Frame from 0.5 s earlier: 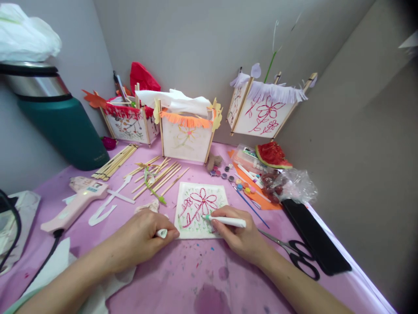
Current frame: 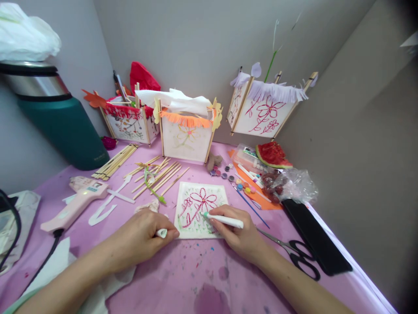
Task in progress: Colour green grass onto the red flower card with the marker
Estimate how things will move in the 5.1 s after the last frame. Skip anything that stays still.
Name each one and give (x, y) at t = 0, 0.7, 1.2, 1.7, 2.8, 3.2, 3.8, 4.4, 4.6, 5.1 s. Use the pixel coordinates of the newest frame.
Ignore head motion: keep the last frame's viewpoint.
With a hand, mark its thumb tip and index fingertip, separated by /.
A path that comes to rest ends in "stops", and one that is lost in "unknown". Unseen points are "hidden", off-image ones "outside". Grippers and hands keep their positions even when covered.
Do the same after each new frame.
white marker with green tip: (224, 220) (230, 221) (228, 224) (241, 214) (239, 217) (236, 218) (241, 219) (237, 221) (235, 221) (228, 227)
right hand: (214, 221)/(209, 218) (217, 223)/(213, 221) (216, 225)/(212, 226) (225, 215)/(224, 219) (226, 217)/(226, 223) (225, 218)/(225, 225) (227, 219)/(228, 225) (224, 221)/(225, 228) (222, 222)/(221, 228) (216, 229)/(212, 231)

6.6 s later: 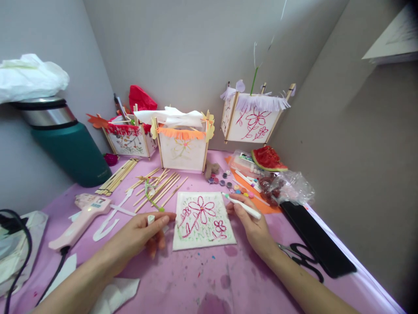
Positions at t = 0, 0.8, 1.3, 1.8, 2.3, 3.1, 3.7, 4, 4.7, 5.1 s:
white marker with green tip: (243, 206) (241, 196) (238, 200) (236, 201) (232, 201) (229, 203) (229, 203) (225, 205) (225, 203) (218, 206)
right hand: (236, 205)/(230, 197) (232, 191)/(233, 200) (230, 196)/(232, 204) (229, 197)/(231, 205) (224, 199)/(224, 204) (220, 201)/(220, 205) (220, 201)/(221, 206) (217, 204)/(218, 208) (217, 205)/(216, 203) (212, 208)/(209, 204)

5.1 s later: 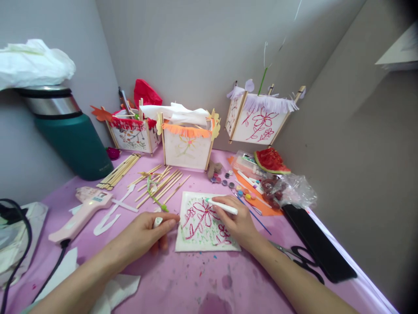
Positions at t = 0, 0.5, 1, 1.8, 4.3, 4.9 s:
white marker with green tip: (221, 206) (218, 208) (229, 200) (251, 199) (268, 265) (268, 265)
small white marker cap: (158, 222) (158, 221) (158, 220) (134, 177) outside outside
left hand: (180, 220)/(180, 220) (180, 221)/(180, 221) (179, 219)/(180, 219) (142, 158)/(152, 164) unknown
right hand: (216, 207)/(212, 203) (213, 208)/(209, 205) (224, 201)/(220, 196) (248, 199)/(243, 188) outside outside

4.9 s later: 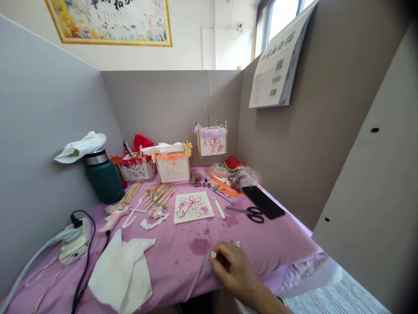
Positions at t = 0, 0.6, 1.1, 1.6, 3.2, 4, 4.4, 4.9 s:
white marker with green tip: (219, 208) (219, 208) (219, 208) (217, 205) (194, 213) (208, 216) (206, 220) (206, 219)
small white marker cap: (214, 255) (213, 252) (214, 250) hidden (195, 224) (191, 227) (193, 228) (196, 228)
right hand: (213, 257)/(215, 263) (212, 254)/(215, 262) (213, 251)/(213, 257) (223, 211)/(223, 210) (205, 223)/(199, 215) (224, 205)/(222, 209) (219, 211)/(218, 213) (216, 212)/(216, 217)

